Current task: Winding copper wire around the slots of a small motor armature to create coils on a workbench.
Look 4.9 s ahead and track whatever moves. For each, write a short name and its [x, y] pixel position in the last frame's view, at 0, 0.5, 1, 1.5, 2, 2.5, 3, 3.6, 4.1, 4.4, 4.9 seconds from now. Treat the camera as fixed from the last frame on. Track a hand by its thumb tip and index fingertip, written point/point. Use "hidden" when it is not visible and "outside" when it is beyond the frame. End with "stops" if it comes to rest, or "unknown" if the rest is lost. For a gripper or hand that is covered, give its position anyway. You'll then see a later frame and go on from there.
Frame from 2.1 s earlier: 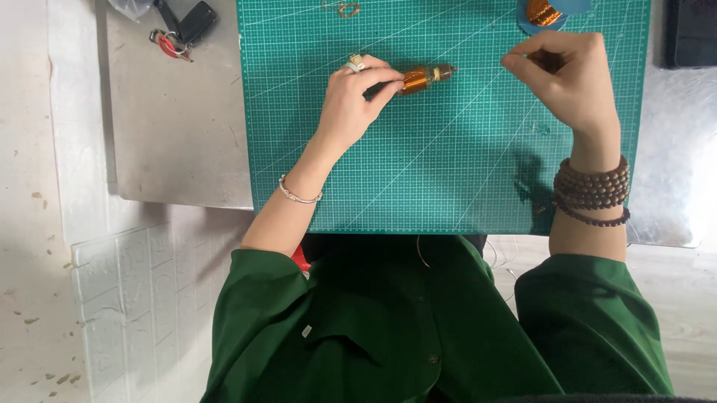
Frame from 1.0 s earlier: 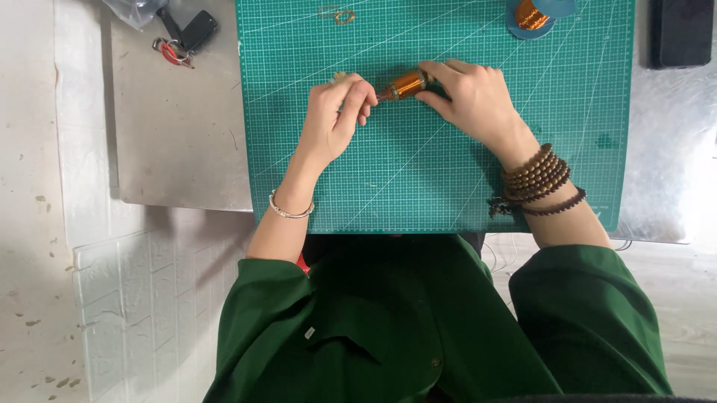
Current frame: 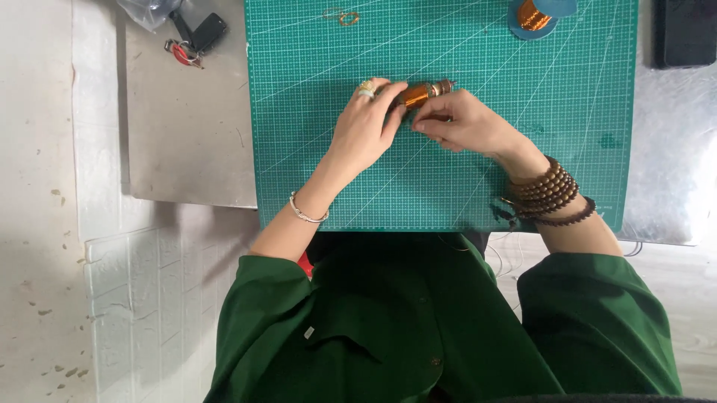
copper-wound motor armature: [417, 95] [415, 93] [395, 91] [388, 84] [382, 84] [392, 91] [408, 115] [413, 101] [411, 94] stops
thin copper wire strand: [417, 125] [422, 148] [415, 148] [412, 134] [413, 133] [471, 129] [539, 81] hidden hidden hidden hidden
left hand: [401, 108]/[407, 89] [426, 104]/[406, 104] [406, 102]/[410, 74] [400, 94]/[400, 68] [391, 89]/[394, 64] [397, 100]/[410, 75] [422, 135]/[430, 92] [419, 115]/[413, 94] [417, 93]/[419, 91] stops
right hand: [419, 128]/[415, 132] [427, 148]/[419, 154] [432, 161]/[407, 146] [416, 134]/[435, 161] [419, 134]/[430, 162] [497, 124]/[481, 137] [560, 65]/[583, 112] outside/[660, 39] unknown

